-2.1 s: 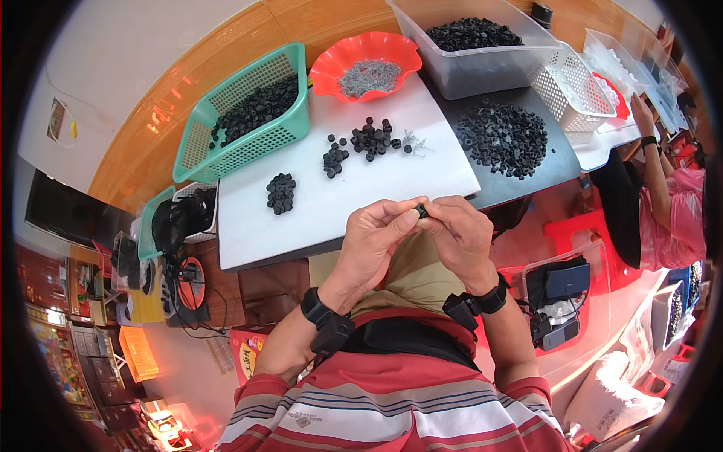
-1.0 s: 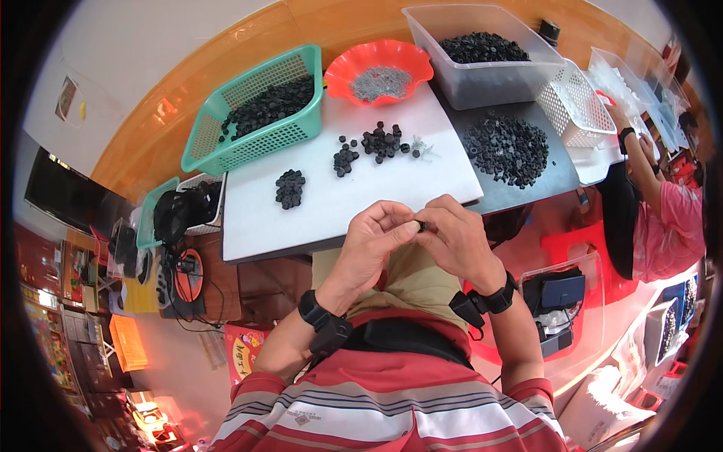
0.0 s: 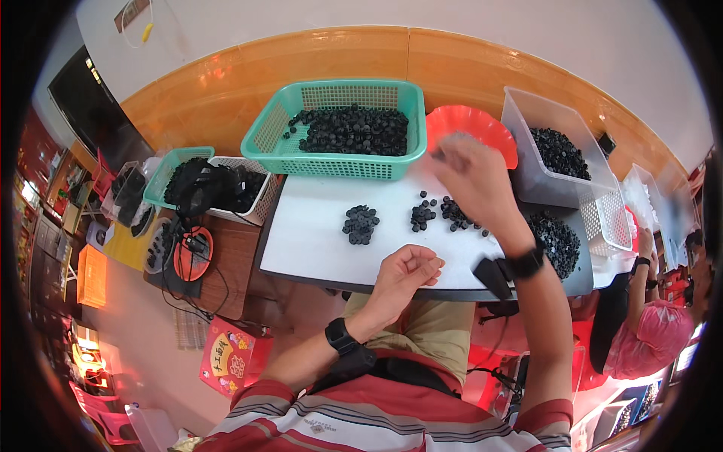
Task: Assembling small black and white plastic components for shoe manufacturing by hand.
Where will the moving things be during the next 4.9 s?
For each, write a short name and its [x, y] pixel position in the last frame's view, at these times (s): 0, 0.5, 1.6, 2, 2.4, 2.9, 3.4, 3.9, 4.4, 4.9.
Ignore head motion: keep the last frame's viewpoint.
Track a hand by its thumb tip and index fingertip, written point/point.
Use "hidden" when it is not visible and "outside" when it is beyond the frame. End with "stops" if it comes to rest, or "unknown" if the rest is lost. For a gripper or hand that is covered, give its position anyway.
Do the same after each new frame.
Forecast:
small black plastic insert: [485, 233] [485, 233] [461, 272] [460, 272] [459, 275] [459, 269] [461, 275] [461, 275] [460, 278] [454, 274]
left hand: [435, 262]/[436, 258] [429, 266]/[429, 261] [453, 267]/[455, 263] [455, 271]/[461, 266] [454, 274]/[461, 269] [451, 268]/[457, 262] [451, 270]/[459, 266] [453, 272]/[459, 269] [451, 273]/[455, 270] [446, 272]/[449, 270]
right hand: [437, 167]/[442, 147] [472, 203]/[472, 194] [462, 281]/[469, 265] [504, 251]/[507, 239] [505, 241]/[506, 233] [480, 267]/[479, 258] [469, 278]/[468, 268] [468, 283]/[468, 267] [483, 231]/[482, 215] [473, 230]/[474, 215]

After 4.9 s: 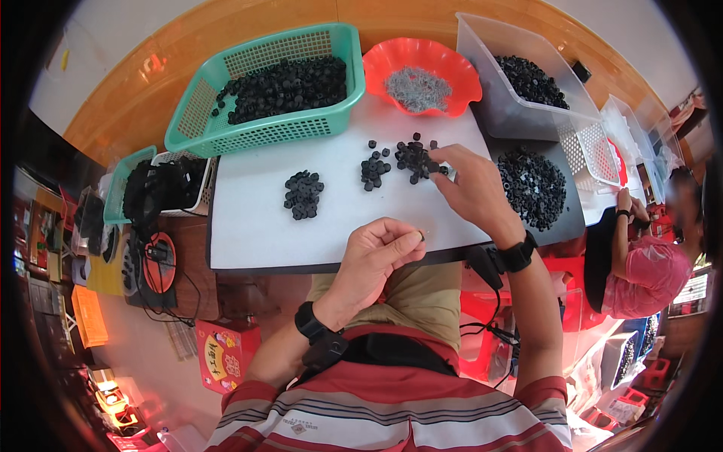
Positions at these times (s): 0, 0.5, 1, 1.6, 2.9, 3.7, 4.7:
small black plastic insert: [421, 236] [418, 220] [427, 227] [431, 227] [468, 227] [452, 226] [447, 224]
small grey pin: hidden hidden hidden hidden [461, 224] [446, 225] hidden
black round plastic cap: hidden [429, 201] [431, 201] [431, 201] [432, 204] [433, 217] [439, 219]
left hand: [411, 237]/[414, 233] [410, 221]/[413, 213] [416, 223]/[422, 216] [419, 224]/[424, 216] [424, 211]/[428, 200] [415, 213]/[424, 206] [421, 213]/[430, 209]
right hand: [437, 178]/[435, 160] [439, 217]/[436, 201] [431, 238]/[429, 220] [433, 238]/[436, 223] [459, 237]/[469, 222] [445, 236]/[456, 219] [443, 234]/[451, 219]

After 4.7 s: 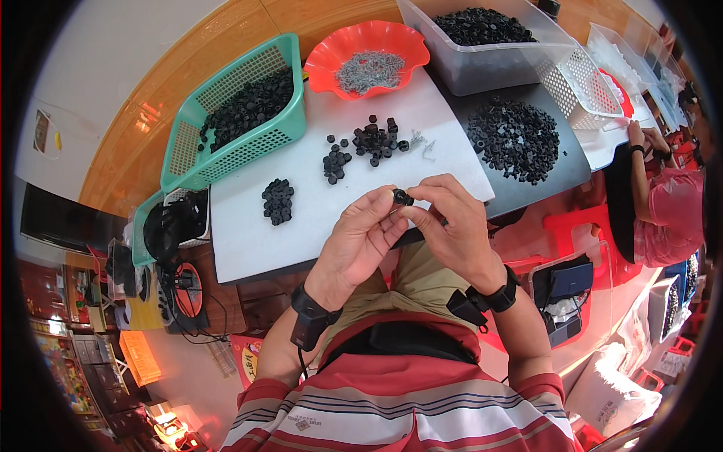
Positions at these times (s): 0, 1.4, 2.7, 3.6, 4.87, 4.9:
small black plastic insert: [409, 200] [415, 204] [420, 206] [422, 210] [362, 192] [349, 181]
black round plastic cap: [400, 197] [411, 202] [418, 203] [420, 209] [357, 192] [344, 181]
left hand: [380, 195]/[393, 188] [396, 203]/[406, 195] [405, 207]/[415, 197] [412, 214]/[421, 202] [355, 196]/[354, 185] [342, 187]/[341, 176]
right hand: [409, 211]/[412, 193] [412, 215]/[418, 197] [419, 216]/[425, 200] [418, 219]/[425, 205] [399, 228]/[394, 208] [399, 227]/[394, 208]

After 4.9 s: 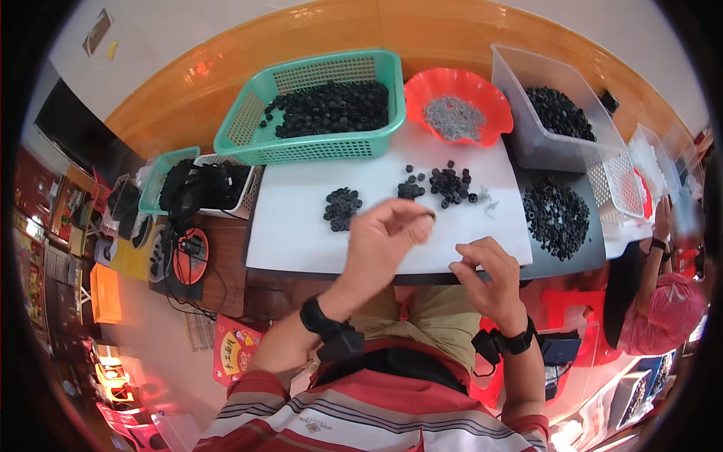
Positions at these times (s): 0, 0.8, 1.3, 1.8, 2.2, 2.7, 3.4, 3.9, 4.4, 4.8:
black round plastic cap: [472, 198] [472, 198] [472, 198] [469, 218] [461, 252] [458, 238] [453, 234] stops
small black plastic insert: hidden hidden hidden hidden hidden hidden [474, 242] [462, 252] [458, 244] [455, 243]
left hand: [425, 219]/[424, 208] outside [450, 325]/[453, 336] [444, 250]/[447, 244] [454, 252]/[452, 247] [455, 242]/[453, 235] [450, 236]/[451, 227] [460, 254]/[460, 248] [454, 250]/[457, 241] [455, 253]/[456, 237]
right hand: [454, 267]/[459, 250] [482, 231]/[485, 221] [480, 206]/[482, 191] [472, 229]/[476, 216] [459, 264]/[458, 248] [458, 251]/[464, 235] [474, 252]/[484, 236] [474, 258]/[483, 243] [495, 218]/[497, 211] [488, 238]/[493, 232]

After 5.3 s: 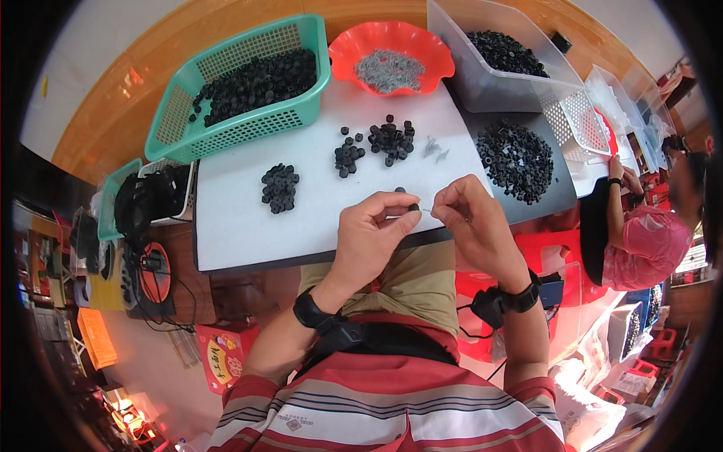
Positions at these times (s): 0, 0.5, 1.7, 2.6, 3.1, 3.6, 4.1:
small black plastic insert: [413, 208] [408, 205] [423, 214] [433, 220] stops
left hand: [414, 218]/[411, 199] [396, 204]/[404, 197] [408, 212]/[415, 206] [417, 214]/[423, 206] [417, 217]/[427, 201] [421, 215]/[432, 203] [422, 218]/[429, 209]
right hand: [441, 211]/[448, 202] [423, 212]/[433, 205] [432, 213]/[439, 207] [429, 230]/[439, 209] [430, 231]/[441, 212] [432, 231]/[444, 211] [430, 230]/[440, 217]

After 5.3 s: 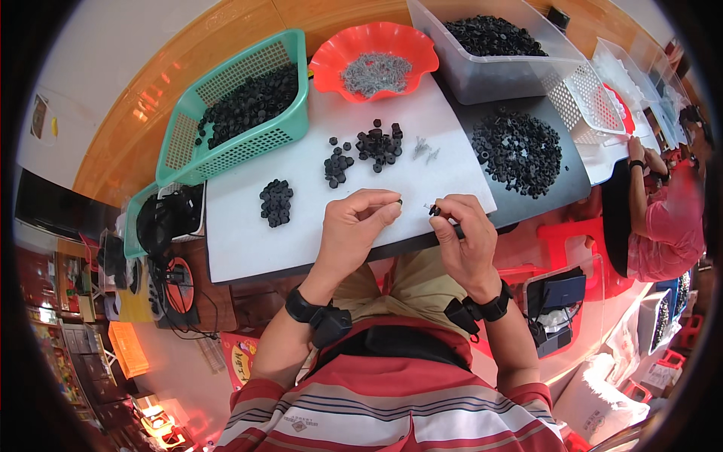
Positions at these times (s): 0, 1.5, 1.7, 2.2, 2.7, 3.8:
black round plastic cap: [399, 201] [389, 202] [391, 202] [398, 204] [400, 205] [413, 224]
small black plastic insert: [435, 210] [397, 205] [396, 206] [401, 206] [402, 207] [416, 225]
left hand: [393, 208]/[396, 197] [371, 199]/[385, 193] [374, 200]/[388, 194] [383, 204]/[392, 198] [386, 205]/[395, 201] [404, 219]/[402, 214]
right hand: [430, 218]/[439, 202] [397, 215]/[399, 197] [398, 217]/[399, 198] [402, 215]/[406, 196] [406, 216]/[406, 198] [406, 234]/[405, 216]

